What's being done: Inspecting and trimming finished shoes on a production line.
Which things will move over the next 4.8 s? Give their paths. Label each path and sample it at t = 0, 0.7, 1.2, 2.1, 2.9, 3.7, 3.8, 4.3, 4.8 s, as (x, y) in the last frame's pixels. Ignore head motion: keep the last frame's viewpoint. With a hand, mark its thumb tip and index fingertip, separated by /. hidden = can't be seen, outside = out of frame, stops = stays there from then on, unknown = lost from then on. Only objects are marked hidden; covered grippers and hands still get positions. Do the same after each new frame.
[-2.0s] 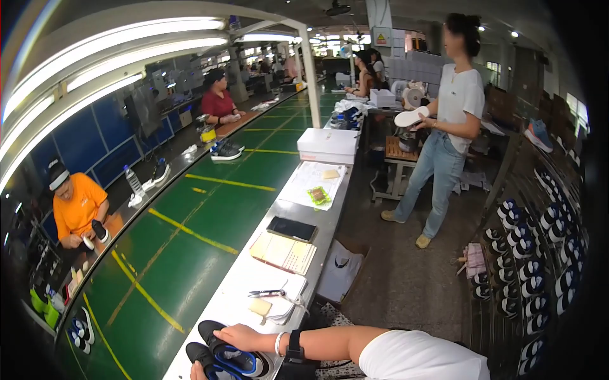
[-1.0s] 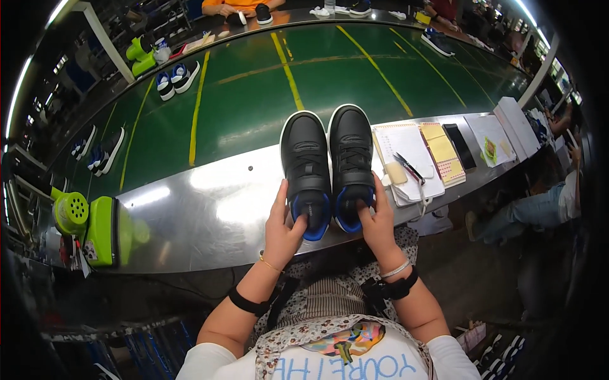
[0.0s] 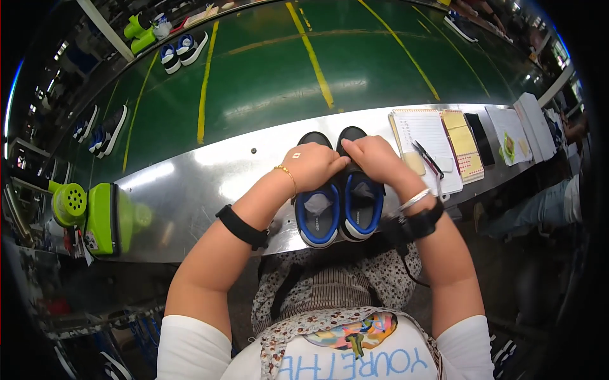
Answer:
black sneaker with blue lining: (316, 193) (309, 184) (315, 189) (317, 176) (316, 176) (305, 182) (304, 188) (297, 196) (298, 164)
black sneaker with blue lining: (361, 187) (365, 180) (379, 190) (377, 179) (378, 181) (363, 182) (358, 188) (363, 193) (370, 168)
left hand: (342, 145)/(325, 159) (305, 213)/(298, 188) (301, 221)/(310, 199) (305, 233)/(295, 186) (302, 237)/(292, 191) (296, 230)/(298, 196) (300, 222)/(292, 187) (275, 186)/(285, 178) (281, 163)/(304, 158)
right hand: (361, 124)/(368, 147) (376, 202)/(380, 178) (390, 208)/(372, 191) (384, 222)/(395, 184) (373, 235)/(393, 195) (370, 228)/(372, 195) (362, 222)/(366, 189) (386, 190)/(381, 174) (390, 167)/(364, 162)

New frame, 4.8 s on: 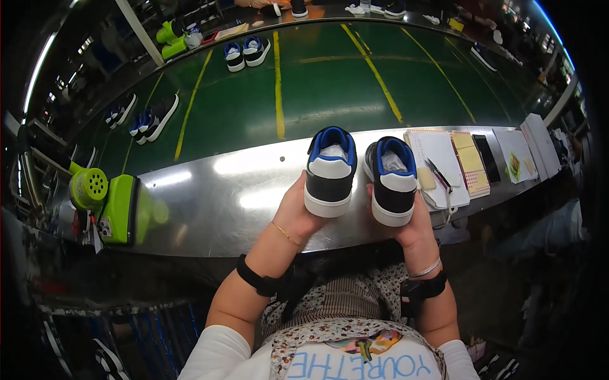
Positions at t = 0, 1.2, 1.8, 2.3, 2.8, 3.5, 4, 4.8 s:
black sneaker with blue lining: (330, 171) (339, 169) (308, 180) (315, 185) (366, 80) (416, 65) stops
black sneaker with blue lining: (391, 180) (385, 173) (346, 177) (351, 172) (400, 73) (441, 69) stops
left hand: (315, 169)/(335, 166) (318, 166)/(336, 160) (289, 194)/(295, 169) (296, 217)/(294, 205) (302, 230)/(298, 221) (300, 229)/(296, 219) (299, 229)/(297, 221) (292, 228)/(297, 223)
right hand: (409, 179)/(386, 174) (402, 171)/(379, 164) (376, 179)/(375, 165) (346, 241)/(343, 212) (396, 110)/(397, 83) (334, 222)/(340, 201) (340, 218)/(343, 201) unknown

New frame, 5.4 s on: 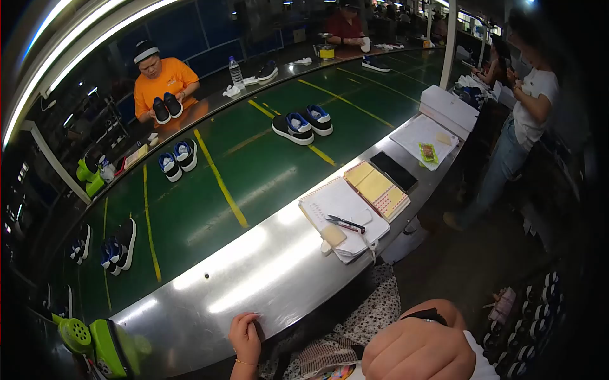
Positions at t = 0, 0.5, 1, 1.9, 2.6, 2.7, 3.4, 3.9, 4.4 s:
black sneaker with blue lining: (111, 250) (111, 250) (109, 250) (205, 291) (214, 296) (214, 296) (214, 296) (219, 299) (225, 304)
black sneaker with blue lining: (125, 245) (125, 245) (125, 247) (245, 286) (261, 286) (260, 287) (257, 282) (270, 279) (268, 289)
black sneaker with blue lining: hidden hidden (145, 132) (145, 132) (138, 258) (139, 256) (156, 321) (164, 326) (164, 326)
black sneaker with blue lining: hidden hidden (155, 122) (155, 122) (161, 250) (161, 252) (138, 339) (153, 348) (153, 348)
left hand: (247, 323)/(253, 320) (173, 291)/(172, 282) (127, 265)/(117, 262) (251, 326)/(238, 310) (163, 244)/(145, 231) (161, 252)/(145, 233) (183, 351)/(177, 334) (223, 320)/(220, 301) (230, 325)/(233, 307)
right hand: outside (300, 273)/(297, 280) (299, 289)/(306, 292) (273, 284)/(272, 262) (286, 290)/(287, 269) (283, 288)/(284, 267) (280, 277)/(278, 263) (288, 292)/(279, 278) (285, 300)/(270, 289)

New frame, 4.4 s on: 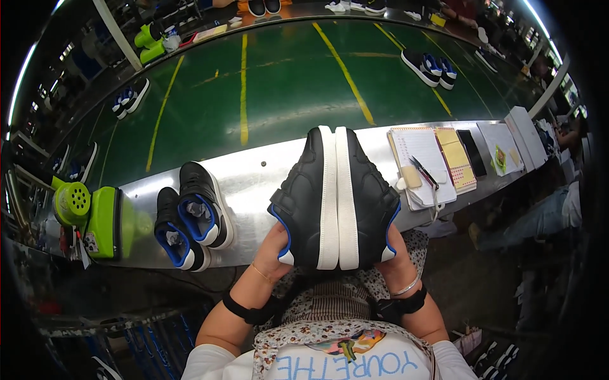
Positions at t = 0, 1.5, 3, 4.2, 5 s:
black sneaker with blue lining: (306, 199) (323, 182) stops
black sneaker with blue lining: (366, 199) (397, 203) (446, 193) (446, 239) (422, 236)
black thread snips: (424, 172) (453, 177) (411, 235) (432, 185) (432, 185)
left hand: (299, 226)/(306, 206) (364, 229)/(309, 158) (405, 241)/(351, 173) (373, 254)/(350, 160) (382, 213)/(341, 151)
right hand: (377, 219)/(360, 201) (455, 189)/(455, 175) (403, 245)/(422, 223) (453, 221)/(390, 208) (393, 278)/(401, 211)

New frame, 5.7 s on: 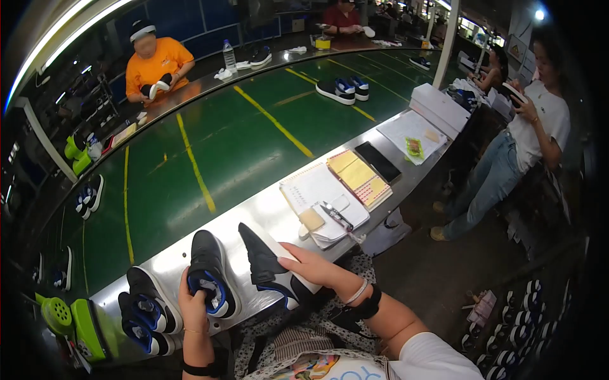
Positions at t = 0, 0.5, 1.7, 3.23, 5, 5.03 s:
black sneaker with blue lining: (213, 274) (231, 275) (229, 279) (210, 256) stops
black sneaker with blue lining: (276, 266) (280, 260) (283, 260) (273, 238) (226, 266) (227, 265)
beige rubber cleaning block: (311, 219) (311, 219) (311, 219) (311, 219) (276, 265) (281, 265)
left hand: (207, 293)/(190, 265) (235, 288)/(213, 262) (209, 270)/(222, 265) (203, 256)/(194, 242) (238, 245)/(231, 247) (235, 245)/(230, 245)
right hand: (279, 261)/(280, 244) (290, 255)/(285, 243) (292, 253)/(287, 240) (283, 230)/(263, 234) (280, 275)/(268, 271) (286, 271)/(276, 265)

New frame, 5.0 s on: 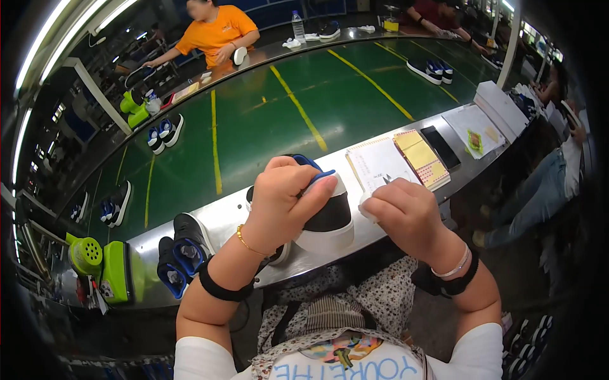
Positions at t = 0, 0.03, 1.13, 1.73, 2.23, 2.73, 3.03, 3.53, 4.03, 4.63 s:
black sneaker with blue lining: (269, 228) (269, 228) (269, 228) (269, 228) (269, 228) (269, 228) (269, 228) (269, 228) (269, 228) (240, 231)
black sneaker with blue lining: (314, 207) (314, 207) (266, 217) (242, 230) (239, 230) (236, 231) (238, 231) (238, 234) (309, 209) (287, 219)
beige rubber cleaning block: (368, 209) (371, 211) (304, 242) (269, 230) (262, 231) (238, 235) (263, 238) (326, 204) hidden hidden
left hand: (333, 185)/(323, 189) (328, 186)/(321, 187) (291, 200)/(282, 202) (250, 197)/(243, 215) (251, 201)/(246, 217) (251, 201)/(245, 218) (251, 202)/(245, 220) (253, 218)/(246, 216) (301, 264)/(301, 252) (259, 260)/(260, 249)
right hand: (366, 223)/(360, 214) (371, 220)/(367, 210) (323, 235)/(318, 232) (273, 235)/(275, 224) (273, 236)/(269, 230) (256, 244)/(252, 237) (277, 242)/(269, 235) (331, 207)/(334, 199) (323, 240)/(336, 208) (302, 233)/(302, 207)

